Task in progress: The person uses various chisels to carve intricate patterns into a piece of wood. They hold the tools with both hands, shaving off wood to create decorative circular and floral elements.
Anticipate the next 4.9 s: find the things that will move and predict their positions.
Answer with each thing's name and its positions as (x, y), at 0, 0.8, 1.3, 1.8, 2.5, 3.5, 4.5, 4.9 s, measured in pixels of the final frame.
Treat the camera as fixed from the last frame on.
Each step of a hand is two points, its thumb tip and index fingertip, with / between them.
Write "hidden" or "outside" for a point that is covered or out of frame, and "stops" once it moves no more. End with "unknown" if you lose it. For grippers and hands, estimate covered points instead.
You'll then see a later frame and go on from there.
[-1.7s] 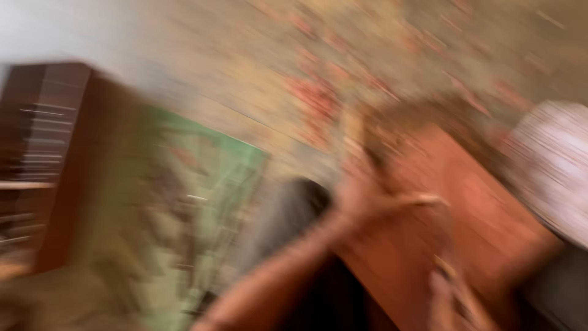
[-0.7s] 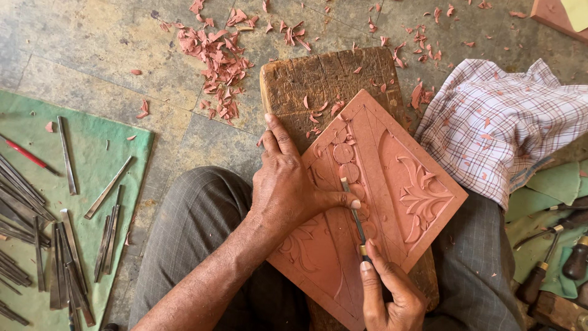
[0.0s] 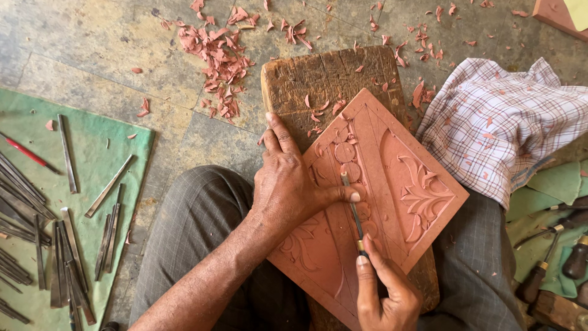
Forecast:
left hand: (359, 203)/(264, 116) (359, 209)/(266, 116) (361, 203)/(267, 115) (360, 195)/(267, 118) (359, 210)/(269, 118) (353, 202)/(266, 117) (354, 214)/(267, 118) (355, 213)/(267, 117)
right hand: (363, 261)/(367, 238) (363, 265)/(369, 241) (364, 262)/(369, 239) (354, 252)/(363, 229) (358, 264)/(366, 240) (345, 257)/(356, 233) (359, 263)/(369, 236) (347, 263)/(356, 240)

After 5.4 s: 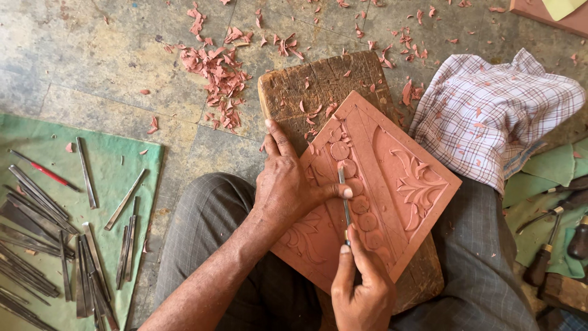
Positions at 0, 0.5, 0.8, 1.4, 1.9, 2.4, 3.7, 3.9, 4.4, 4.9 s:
carving chisel with dark handle and brass ferrule: (348, 232) (349, 231) (348, 230) (354, 221) (349, 229) (350, 224) (385, 212) (360, 232) (351, 231) (347, 220)
left hand: (352, 200)/(263, 122) (351, 198)/(262, 122) (351, 198)/(262, 124) (351, 192)/(262, 122) (350, 199)/(266, 119) (352, 191)/(266, 116) (351, 182)/(264, 122) (336, 131)/(254, 96) (352, 195)/(264, 127) (350, 184)/(262, 129)
right hand: (346, 247)/(353, 225) (346, 246)/(352, 225) (346, 244)/(353, 221) (358, 239)/(366, 213) (349, 246)/(355, 225) (349, 237)/(355, 216) (382, 238)/(388, 210) (362, 250)/(368, 225) (351, 246)/(356, 225) (346, 236)/(352, 215)

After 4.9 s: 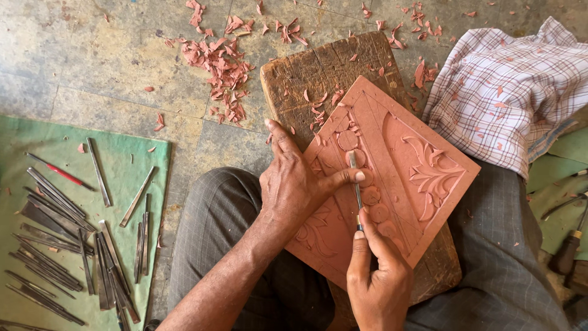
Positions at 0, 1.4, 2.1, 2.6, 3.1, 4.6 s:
carving chisel with dark handle and brass ferrule: (360, 219) (375, 231) (364, 227) (363, 225) (361, 219) (352, 217)
left hand: (362, 182)/(268, 125) (362, 197)/(267, 124) (362, 187)/(268, 124) (362, 185)/(270, 122) (361, 180)/(270, 124) (354, 183)/(267, 124)
right hand: (359, 236)/(365, 214) (376, 253)/(380, 224) (364, 244)/(368, 222) (364, 243)/(368, 221) (357, 238)/(363, 214) (346, 241)/(355, 212)

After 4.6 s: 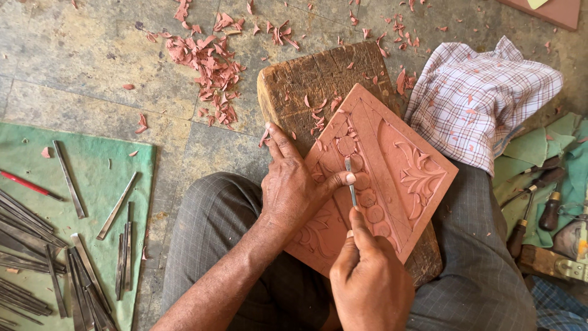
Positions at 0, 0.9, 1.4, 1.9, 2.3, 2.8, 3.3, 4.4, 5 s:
carving chisel with dark handle and brass ferrule: (355, 213) (355, 213) (364, 224) (361, 221) (358, 217) (356, 210) (377, 222) (361, 216) (361, 216)
left hand: (355, 182)/(266, 126) (356, 180)/(268, 128) (361, 189)/(267, 125) (360, 186)/(268, 125) (356, 185)/(267, 127) (356, 179)/(265, 126) (362, 192)/(267, 127) (362, 181)/(271, 127) (365, 180)/(271, 124)
right hand: (352, 236)/(356, 209) (352, 230)/(357, 206) (363, 243)/(366, 217) (357, 244)/(364, 218) (354, 238)/(361, 214) (353, 233)/(358, 205) (377, 239)/(383, 212) (359, 233)/(365, 212) (362, 230)/(365, 211)

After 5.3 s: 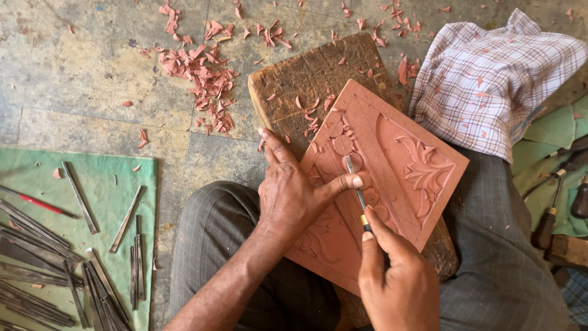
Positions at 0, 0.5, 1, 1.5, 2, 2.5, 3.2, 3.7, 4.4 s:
right hand: (370, 237)/(372, 212) (361, 249)/(365, 221) (357, 244)/(362, 219) (359, 240)/(361, 216) (361, 236)/(362, 213) (366, 242)/(369, 216) (356, 240)/(359, 215) (357, 242)/(358, 218) (365, 246)/(368, 219)

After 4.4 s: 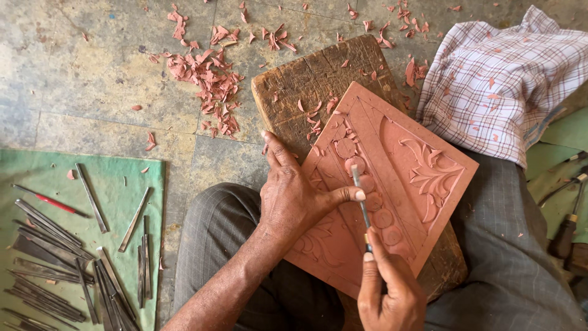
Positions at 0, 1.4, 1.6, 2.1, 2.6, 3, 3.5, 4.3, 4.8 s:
carving chisel with dark handle and brass ferrule: (368, 235) (362, 226) (361, 224) (362, 228) (358, 221) (358, 220) (359, 218) (365, 224) (368, 218)
left hand: (361, 201)/(261, 136) (359, 191)/(262, 131) (358, 188)/(263, 132) (357, 191)/(262, 133) (358, 183)/(262, 128) stops
right hand: (371, 255)/(374, 227) (360, 248)/(364, 222) (361, 246)/(365, 220) (359, 250)/(366, 223) (355, 245)/(360, 219) (357, 241)/(361, 218) (358, 239)/(361, 216) (367, 240)/(369, 217) (371, 232)/(371, 209)

